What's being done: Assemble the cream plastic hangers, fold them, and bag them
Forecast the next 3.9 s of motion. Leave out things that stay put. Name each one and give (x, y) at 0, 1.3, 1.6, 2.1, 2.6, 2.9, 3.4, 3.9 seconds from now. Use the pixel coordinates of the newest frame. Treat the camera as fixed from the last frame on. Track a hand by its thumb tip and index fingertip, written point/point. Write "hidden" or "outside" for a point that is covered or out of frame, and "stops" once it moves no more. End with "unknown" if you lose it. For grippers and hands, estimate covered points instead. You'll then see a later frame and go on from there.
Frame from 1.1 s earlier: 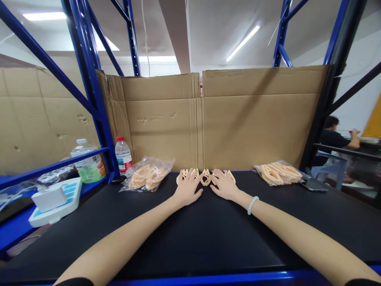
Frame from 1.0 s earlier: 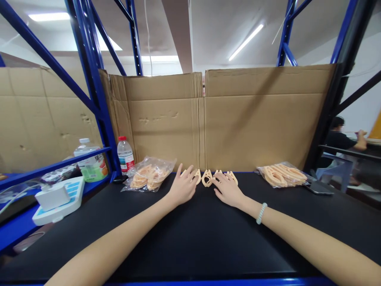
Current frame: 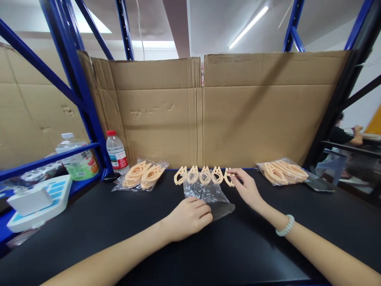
cream folded plastic hanger: (229, 177) (230, 176) (234, 178) (242, 187) (238, 177) (230, 188) (221, 203) (220, 200)
clear plastic bag: (207, 198) (216, 204) (216, 204) (216, 204) (216, 204) (216, 204) (212, 203) (211, 203)
left hand: (209, 215)/(208, 219) (199, 214)/(212, 213) (194, 226)/(213, 227) (197, 227)/(219, 219) (197, 226)/(219, 210) (197, 227)/(218, 208) (197, 227)/(215, 202) (198, 227)/(217, 204)
right hand: (232, 176)/(225, 173) (247, 181)/(225, 175) (246, 180)/(229, 177) (254, 190)/(239, 182) (244, 174)/(240, 175) (236, 184)/(235, 181) (224, 217)/(216, 212) (227, 214)/(219, 212)

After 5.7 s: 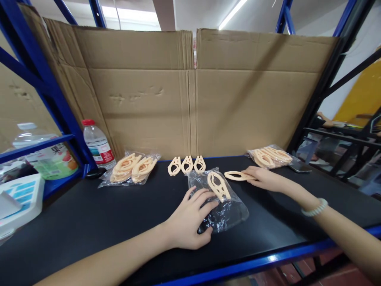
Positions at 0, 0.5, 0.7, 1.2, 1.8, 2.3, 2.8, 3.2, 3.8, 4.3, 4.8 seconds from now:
cream folded plastic hanger: (238, 176) (240, 228) (222, 211) (223, 197) (222, 185) stops
cream folded plastic hanger: (199, 164) (199, 164) (199, 164) (199, 164) (199, 164) (199, 165) (221, 164) (242, 169) (208, 188) (203, 183) (203, 185)
left hand: (206, 230)/(221, 205) (206, 226)/(221, 195) (207, 227)/(220, 195) (207, 227)/(220, 195) (209, 229)/(224, 201) (211, 216)/(220, 207) (206, 211)/(218, 211) (204, 208)/(217, 204) (204, 208)/(220, 201) (202, 209)/(221, 199) (205, 210)/(218, 209)
right hand: (248, 177)/(242, 176) (266, 242)/(251, 242) (231, 235)/(227, 238) (225, 221)/(226, 222) (226, 180)/(230, 186) (203, 161)/(195, 160) (231, 163)/(229, 165) (260, 167)/(256, 167) (215, 210)/(210, 208) (214, 209)/(208, 199) (195, 160)/(187, 160)

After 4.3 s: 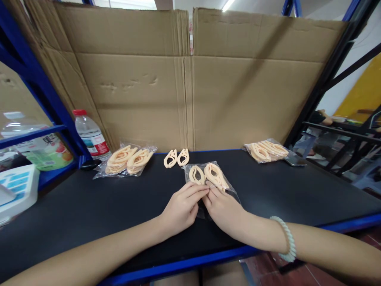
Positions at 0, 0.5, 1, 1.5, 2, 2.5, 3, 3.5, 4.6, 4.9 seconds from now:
cream folded plastic hanger: (183, 157) (182, 159) (189, 158) (224, 158) (209, 190) (195, 177) (191, 174) (191, 174) hidden hidden
cream folded plastic hanger: (171, 159) (171, 159) (171, 159) (171, 159) (171, 159) (171, 159) (167, 163) (215, 174) hidden hidden
left hand: (195, 200)/(213, 192) (197, 202)/(210, 200) (197, 200)/(209, 201) (197, 198)/(207, 199) (196, 193)/(209, 186) (190, 198)/(203, 200) (187, 201)/(206, 195) (187, 198)/(206, 189) (190, 204)/(199, 198) (186, 204)/(187, 209)
right hand: (207, 201)/(201, 191) (190, 153)/(182, 153) (198, 156)/(197, 157) (240, 158)/(235, 158) (219, 201)/(213, 197) (200, 160)/(197, 162) (175, 158)/(171, 160) (233, 175)/(227, 173) (230, 183)/(224, 185) (231, 186)/(233, 194)

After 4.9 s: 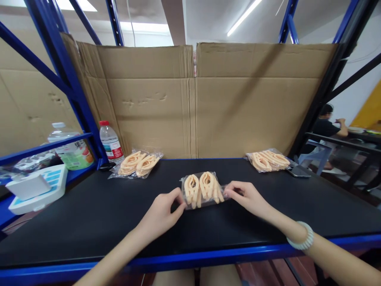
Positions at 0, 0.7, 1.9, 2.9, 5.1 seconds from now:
clear plastic bag: (203, 190) (205, 208) (271, 211) (266, 155) (265, 156)
left hand: (183, 203)/(184, 208) (181, 223)/(186, 226) (238, 215)/(238, 225) unknown
right hand: (226, 190)/(228, 198) (233, 212)/(228, 220) (311, 201)/(308, 205) (273, 140)/(276, 141) unknown

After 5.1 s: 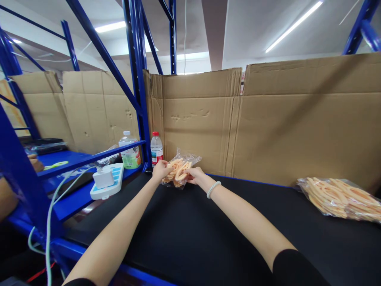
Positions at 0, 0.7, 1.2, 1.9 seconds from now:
clear bag of cream hanger parts: (179, 171) (226, 215) (229, 217) (236, 217)
left hand: (173, 169)/(168, 165) (215, 197)/(212, 191) (223, 209)/(217, 193) (221, 207)/(224, 192)

